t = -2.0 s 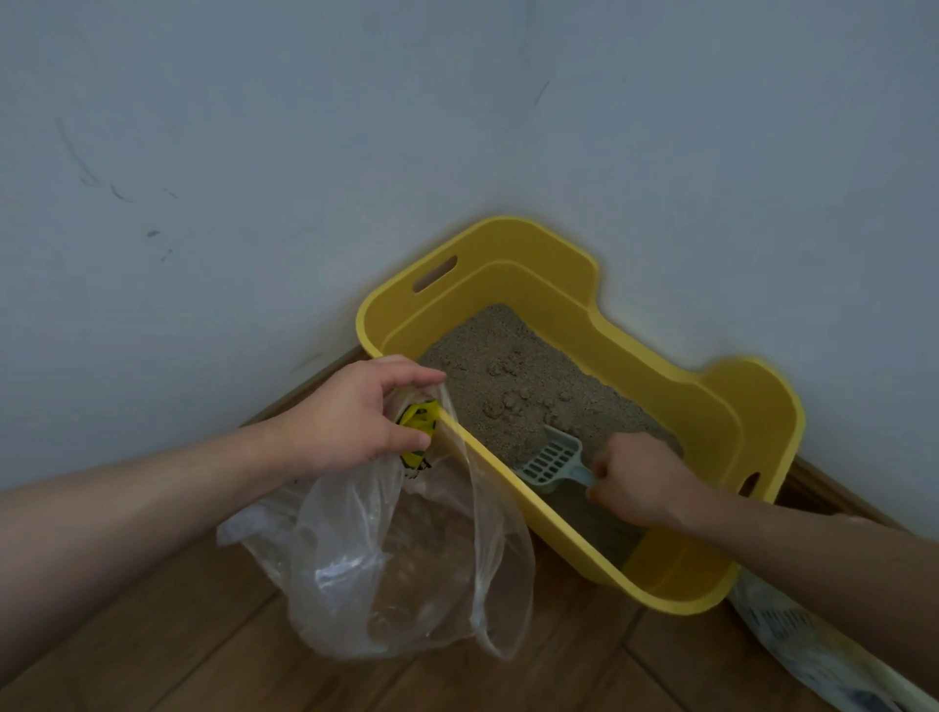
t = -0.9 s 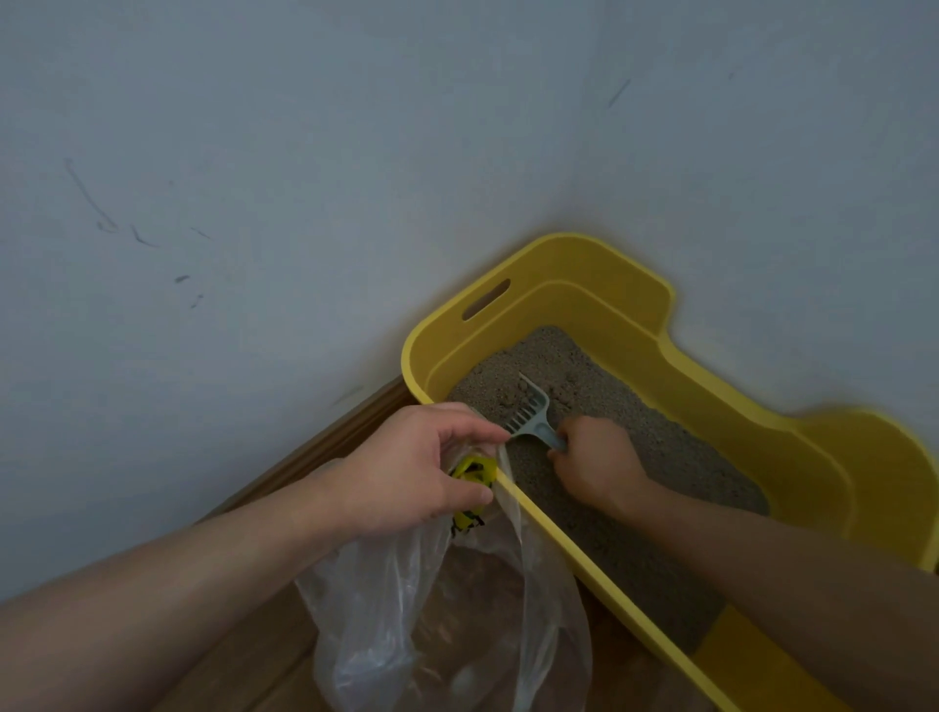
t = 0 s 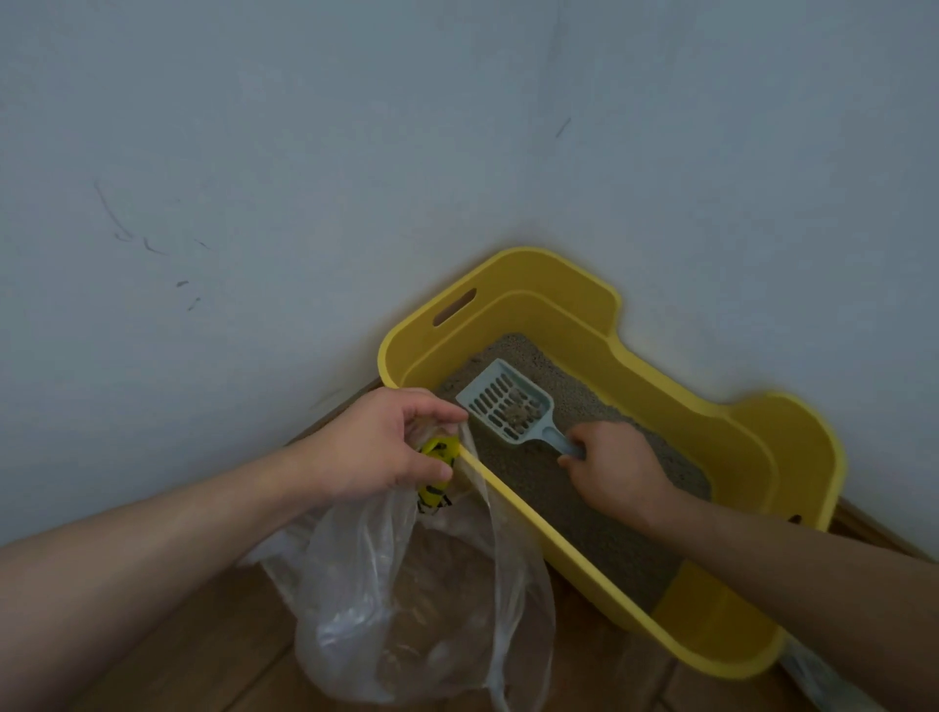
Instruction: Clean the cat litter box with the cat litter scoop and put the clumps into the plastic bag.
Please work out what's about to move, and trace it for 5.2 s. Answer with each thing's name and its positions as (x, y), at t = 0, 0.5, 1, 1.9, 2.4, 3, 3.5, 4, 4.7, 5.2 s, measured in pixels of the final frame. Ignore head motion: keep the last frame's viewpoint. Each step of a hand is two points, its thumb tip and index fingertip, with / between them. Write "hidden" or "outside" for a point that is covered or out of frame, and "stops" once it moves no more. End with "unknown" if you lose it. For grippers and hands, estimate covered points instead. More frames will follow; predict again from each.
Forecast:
light blue slotted litter scoop: (518, 410) (538, 430) (534, 482) (438, 548) (441, 531) (487, 494) (558, 440) (612, 476) (659, 505) (656, 503)
clear plastic bag with yellow smiley: (415, 575) (393, 602) (402, 604) (396, 607) (396, 590) (399, 583) (418, 566) (431, 558) stops
left hand: (452, 473)/(472, 414) (431, 493)/(464, 421) (400, 490)/(437, 409) (394, 496)/(455, 421) (395, 479)/(447, 408) (395, 469)/(439, 401) (428, 466)/(481, 400) (461, 471)/(522, 416) (470, 476)/(517, 416) (468, 479)/(517, 417)
right hand: (561, 453)/(566, 455) (605, 468)/(599, 462) (622, 507)/(611, 492) (536, 516)/(521, 527) (542, 501)/(534, 520) (583, 511)/(552, 479) (614, 493)/(621, 476) (656, 509)/(679, 492) (690, 500)/(718, 506) (705, 508)/(719, 511)

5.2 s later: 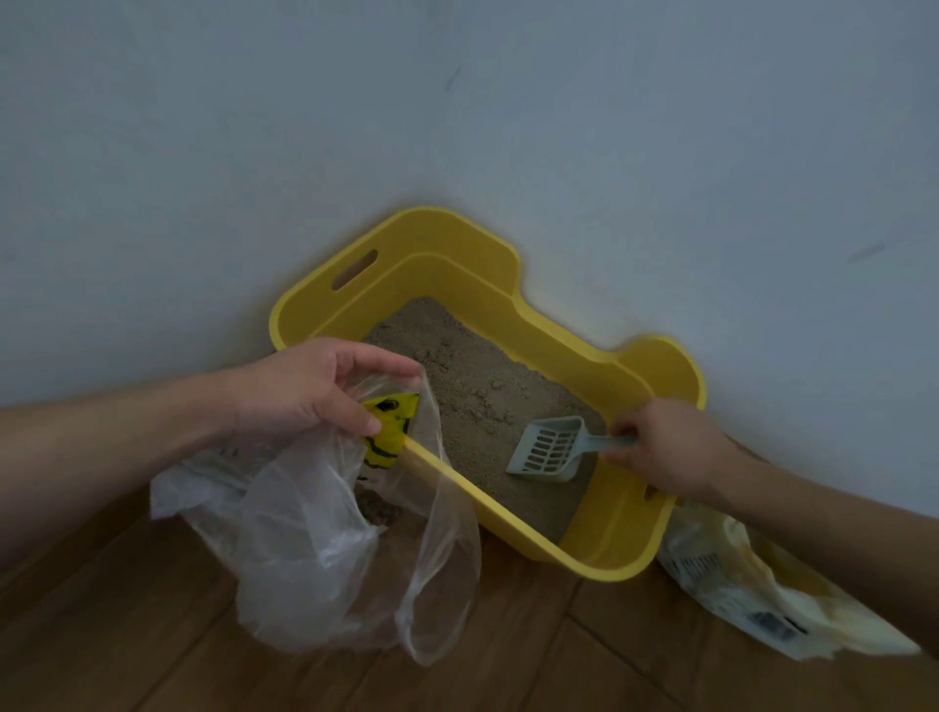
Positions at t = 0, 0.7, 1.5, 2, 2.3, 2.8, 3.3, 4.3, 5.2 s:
light blue slotted litter scoop: (559, 446) (545, 434) (448, 382) (420, 369) (418, 370) (407, 370) (403, 366) (402, 363) (396, 359)
clear plastic bag with yellow smiley: (337, 526) (342, 523) (344, 499) (346, 495) (349, 496) (347, 499) stops
right hand: (599, 445)/(611, 447) (589, 437)/(595, 441) (475, 401)/(476, 394) (449, 395)/(450, 399) (433, 399)/(445, 404) (427, 403)/(433, 406) (425, 406)/(435, 414) (424, 400)/(442, 405) (423, 398)/(437, 403)

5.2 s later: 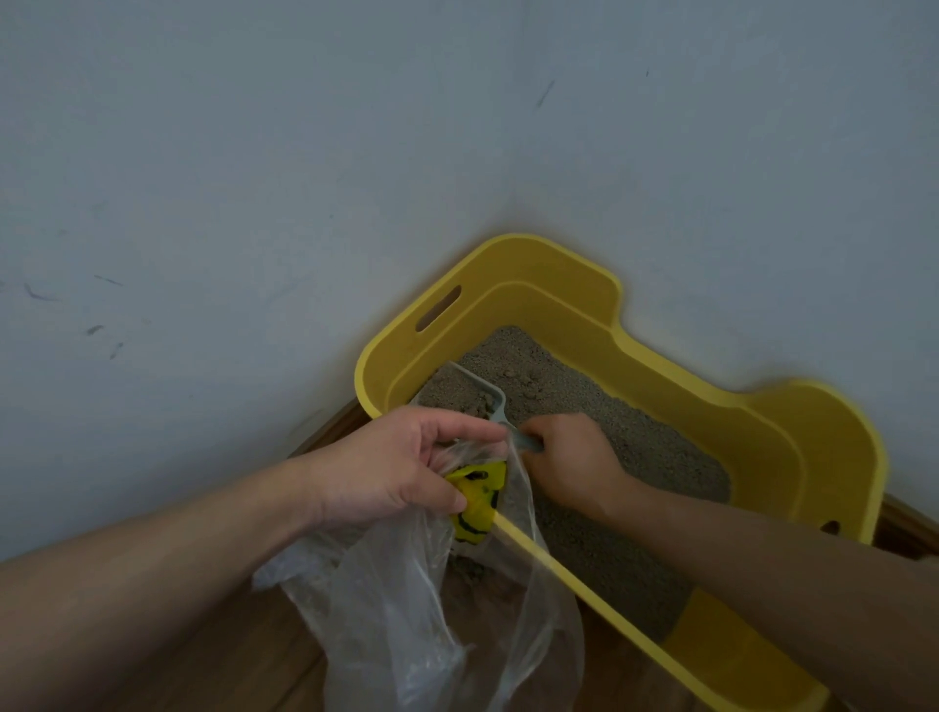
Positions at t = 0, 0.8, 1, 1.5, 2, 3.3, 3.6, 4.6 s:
light blue slotted litter scoop: (481, 402) (511, 397) (521, 402) (539, 415) (509, 517) (418, 602) (415, 592) (499, 518)
clear plastic bag with yellow smiley: (434, 595) (433, 611) (414, 616) (396, 641) (390, 647) (387, 661) (387, 668) (393, 643)
left hand: (462, 512)/(507, 439) (456, 520)/(503, 438) (425, 534)/(478, 446) (389, 546)/(448, 456) (372, 552)/(431, 448) (355, 551)/(428, 461) (352, 553)/(426, 466) (371, 526)/(433, 448)
right hand: (510, 446)/(525, 451) (563, 439)/(564, 431) (580, 444)/(582, 432) (611, 465)/(608, 446) (611, 560)/(594, 524) (499, 573)/(505, 576) (504, 547)/(500, 557) (621, 546)/(592, 493)

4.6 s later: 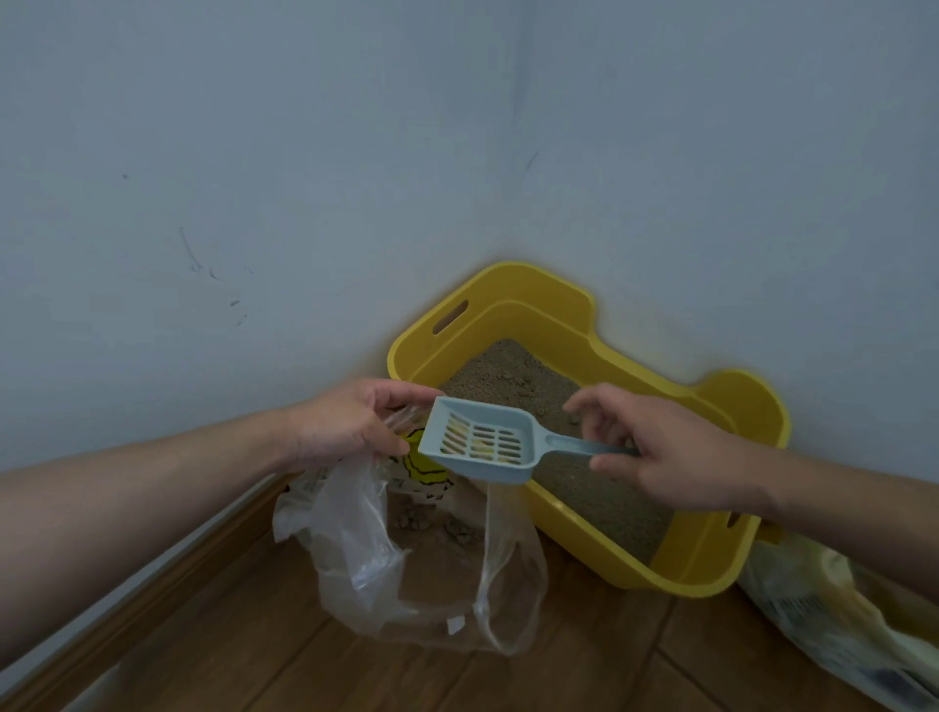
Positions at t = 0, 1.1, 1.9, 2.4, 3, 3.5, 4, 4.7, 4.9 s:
light blue slotted litter scoop: (497, 442) (664, 463) (634, 467) (596, 429) (545, 407) (519, 391) (522, 391) (525, 390) (531, 387)
clear plastic bag with yellow smiley: (420, 537) (449, 518) (450, 516) (448, 513) (451, 508) (452, 495) (453, 502) (440, 511) (437, 511)
left hand: (404, 455)/(450, 400) (476, 440)/(507, 391) (490, 441)/(517, 391) (480, 437)/(508, 391) (478, 438)/(506, 390) (487, 436)/(512, 389) (485, 439)/(511, 390) (456, 446)/(489, 390) (446, 447)/(480, 390)
right hand: (583, 458)/(562, 422) (705, 449)/(725, 458) (671, 467)/(687, 474) (636, 436)/(640, 442) (581, 419)/(589, 423) (547, 409)/(549, 410) (554, 414)/(551, 413) (578, 419)/(572, 417) (589, 415)/(581, 414)

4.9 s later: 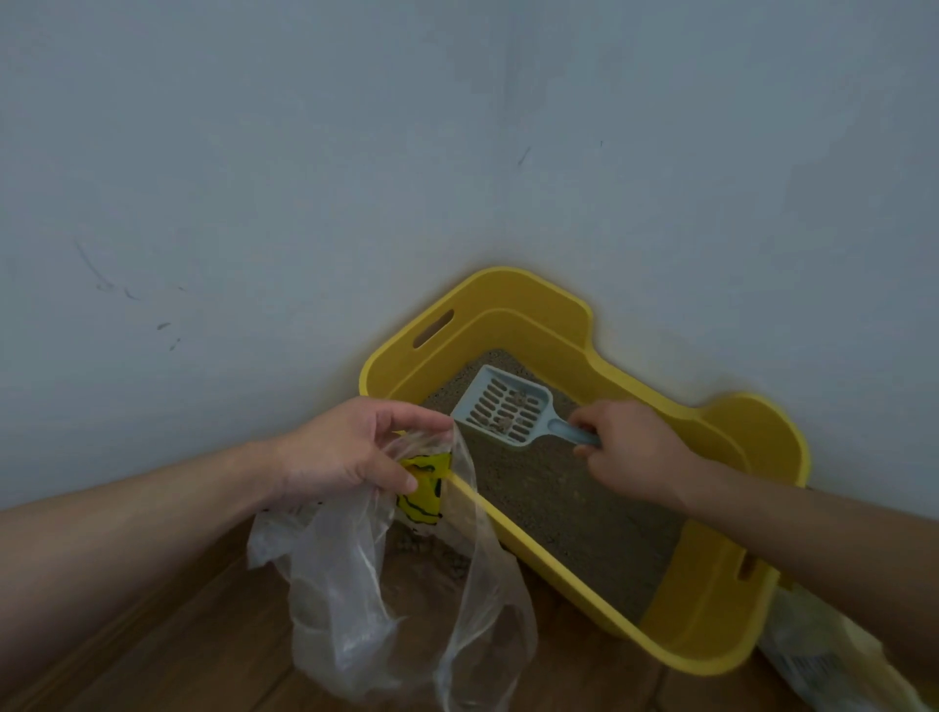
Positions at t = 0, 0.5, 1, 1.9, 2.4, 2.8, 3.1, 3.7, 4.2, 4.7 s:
light blue slotted litter scoop: (518, 411) (526, 453) (437, 566) (413, 547) (469, 505) (542, 436) (615, 459) (597, 450) (551, 407) (519, 387)
clear plastic bag with yellow smiley: (402, 570) (387, 603) (383, 618) (383, 605) (393, 583) (399, 570) (407, 573) (413, 562) (412, 545) (410, 541)
left hand: (415, 492)/(457, 422) (378, 516)/(431, 442) (372, 499)/(430, 437) (370, 495)/(426, 435) (386, 465)/(432, 424) (403, 464)/(447, 418) (421, 463)/(466, 414) (438, 456)/(479, 410) (446, 459)/(484, 418) (438, 463)/(483, 428)
right hand: (582, 444)/(574, 442) (608, 485)/(587, 462) (534, 559)/(515, 550) (491, 506)/(477, 516) (571, 512)/(559, 506) (637, 485)/(612, 453) (687, 494)/(683, 485) (648, 448)/(650, 458) (586, 415)/(585, 414) (546, 403)/(549, 406)

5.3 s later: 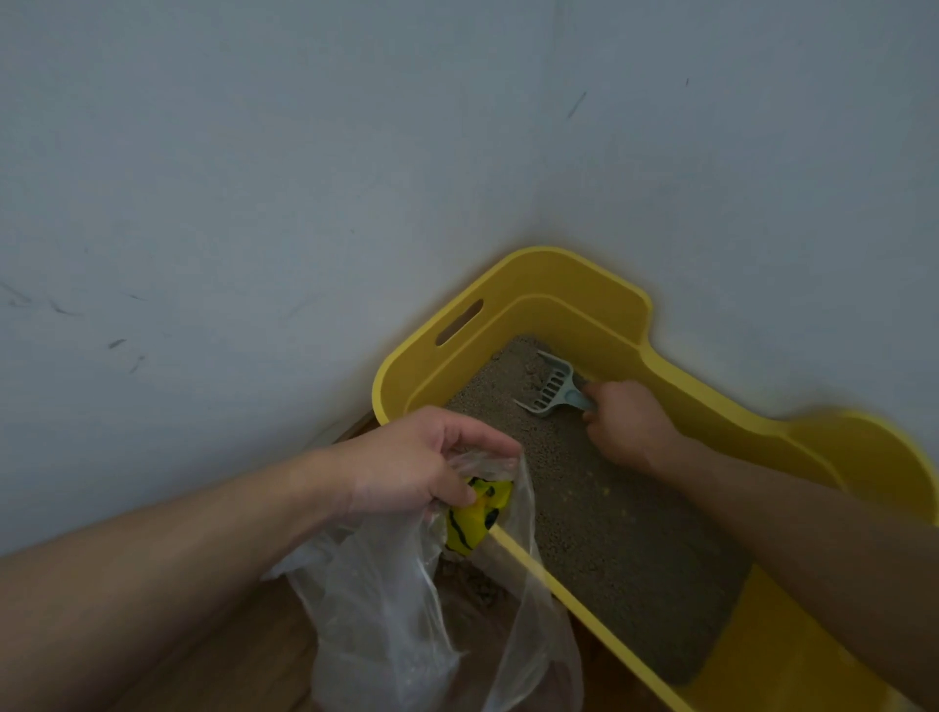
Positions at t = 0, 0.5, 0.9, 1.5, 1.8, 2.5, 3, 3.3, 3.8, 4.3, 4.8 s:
light blue slotted litter scoop: (555, 388) (552, 387) (545, 391) (531, 385) (543, 386) (550, 428) (555, 447) (550, 469) (496, 640) (440, 647) (417, 634)
clear plastic bag with yellow smiley: (433, 599) (435, 599) (436, 600) (436, 602) (435, 607) (412, 661) (410, 684) (405, 684) (395, 709) (397, 703) (396, 689)
left hand: (465, 494)/(519, 450) (467, 496)/(521, 454) (469, 497)/(525, 453) (468, 495)/(522, 448) (466, 496)/(521, 446) (401, 540)/(468, 461) (396, 563)/(466, 478) (384, 567)/(459, 479) (360, 575)/(446, 480) (359, 582)/(445, 480) (359, 563)/(439, 478)
right hand: (589, 413)/(586, 408) (588, 414)/(583, 406) (584, 420)/(581, 412) (583, 418)/(574, 407) (600, 421)/(591, 413) (635, 466)/(617, 445) (654, 492)/(634, 466) (660, 522)/(638, 493) (615, 661)/(585, 647) (549, 641)/(533, 638) (522, 598)/(499, 596)

